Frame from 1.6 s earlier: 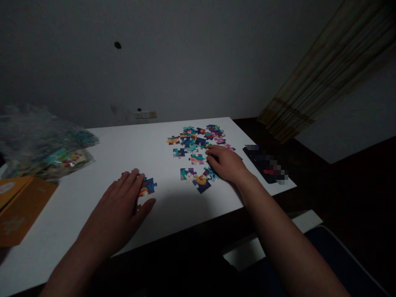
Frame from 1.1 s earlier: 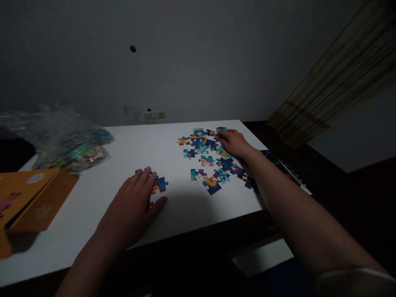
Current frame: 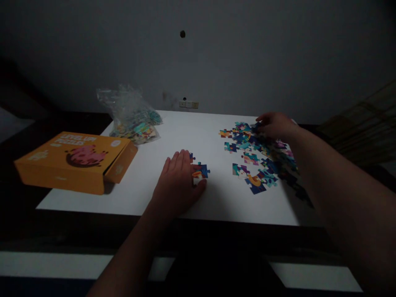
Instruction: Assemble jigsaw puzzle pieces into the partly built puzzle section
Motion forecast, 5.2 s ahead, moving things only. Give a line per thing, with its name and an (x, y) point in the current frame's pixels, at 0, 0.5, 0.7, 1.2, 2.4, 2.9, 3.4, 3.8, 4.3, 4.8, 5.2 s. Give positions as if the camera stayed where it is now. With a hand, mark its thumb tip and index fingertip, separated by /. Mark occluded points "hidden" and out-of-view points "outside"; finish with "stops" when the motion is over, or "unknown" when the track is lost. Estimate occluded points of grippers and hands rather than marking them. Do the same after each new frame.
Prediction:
teal, yellow and red puzzle piece: hidden hidden hidden hidden (246, 138) (243, 138) (248, 137) (224, 141) (203, 160) (203, 173) (203, 168)
blue puzzle piece with red and pink patch: (257, 126) (220, 147) (251, 140) hidden hidden hidden hidden hidden hidden hidden hidden
left hand: (200, 179)/(191, 154) (199, 177)/(191, 156) (199, 176)/(191, 156) (198, 175)/(191, 159) (198, 176)/(192, 159) (198, 176)/(192, 159) (199, 175)/(194, 158) (199, 176)/(194, 159) (196, 173)/(197, 173) (192, 164)/(193, 167) (194, 173)/(195, 160)
right hand: (256, 129)/(255, 122) (218, 140)/(217, 136) (253, 139)/(247, 140) (240, 131)/(243, 123) (251, 142)/(242, 135) (245, 143)/(237, 136) (246, 143)/(244, 138) (217, 139)/(224, 145) (201, 162)/(205, 163) (201, 184)/(211, 190) (203, 176)/(207, 191)

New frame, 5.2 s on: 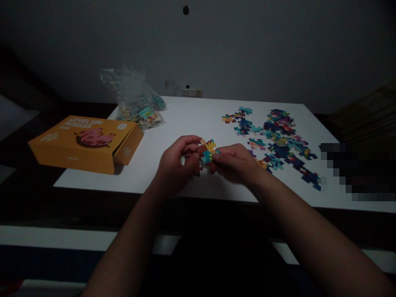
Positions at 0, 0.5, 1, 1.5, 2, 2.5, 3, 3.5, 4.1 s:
teal, yellow and red puzzle piece: (208, 152) (224, 135) (207, 167) (206, 169) (207, 168) (207, 168) (207, 169) (208, 169) (214, 162)
left hand: (200, 155)/(201, 143) (190, 146)/(193, 140) (191, 155)/(200, 153) (192, 154)/(200, 153) (191, 155)/(200, 154) (191, 155)/(200, 153) (190, 155)/(199, 153) (192, 154)/(200, 153) (181, 150)/(185, 138)
right hand: (209, 157)/(212, 172) (221, 137)/(221, 128) (209, 163)/(210, 165) (209, 164)/(212, 167) (219, 155)/(210, 157) (213, 170)/(203, 156) (210, 176)/(201, 164) (209, 179)/(201, 157) (215, 161)/(211, 159)

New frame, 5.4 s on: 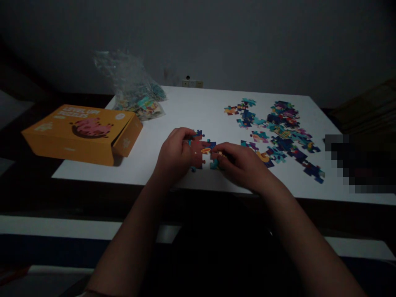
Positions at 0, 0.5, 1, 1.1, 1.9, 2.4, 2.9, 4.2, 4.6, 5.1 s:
teal, yellow and red puzzle piece: (216, 161) (210, 171) (208, 172) (209, 173) (208, 170) (209, 171) (215, 164) (215, 166) (215, 167) (220, 163)
left hand: (185, 144)/(193, 139) (189, 145)/(198, 143) (199, 158)/(211, 155) (198, 158)/(212, 155) (198, 150)/(207, 146) (194, 159)/(209, 152) (198, 158)/(209, 152) (199, 151)/(206, 141) stops
right hand: (215, 155)/(210, 159) (208, 170)/(207, 167) (207, 171)/(204, 168) (208, 171)/(204, 168) (207, 168)/(204, 167) (211, 167)/(210, 169) (211, 174)/(204, 159) (215, 174)/(214, 171) (214, 174)/(214, 171) (221, 171)/(218, 157)

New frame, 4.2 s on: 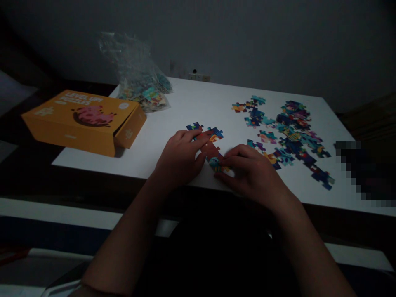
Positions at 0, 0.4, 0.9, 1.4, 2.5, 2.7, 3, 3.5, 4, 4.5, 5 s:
left hand: (204, 147)/(212, 138) (203, 149)/(214, 138) (205, 148)/(213, 138) (202, 146)/(214, 140) (198, 154)/(215, 151) stops
right hand: (219, 172)/(218, 169) (218, 173)/(218, 170) (225, 170)/(224, 155) (226, 169)/(222, 151) (225, 172)/(218, 150) (224, 174)/(218, 150) (221, 174)/(215, 152) (223, 173)/(215, 149) (226, 170)/(221, 147) (226, 168)/(222, 147) (226, 167)/(220, 147)

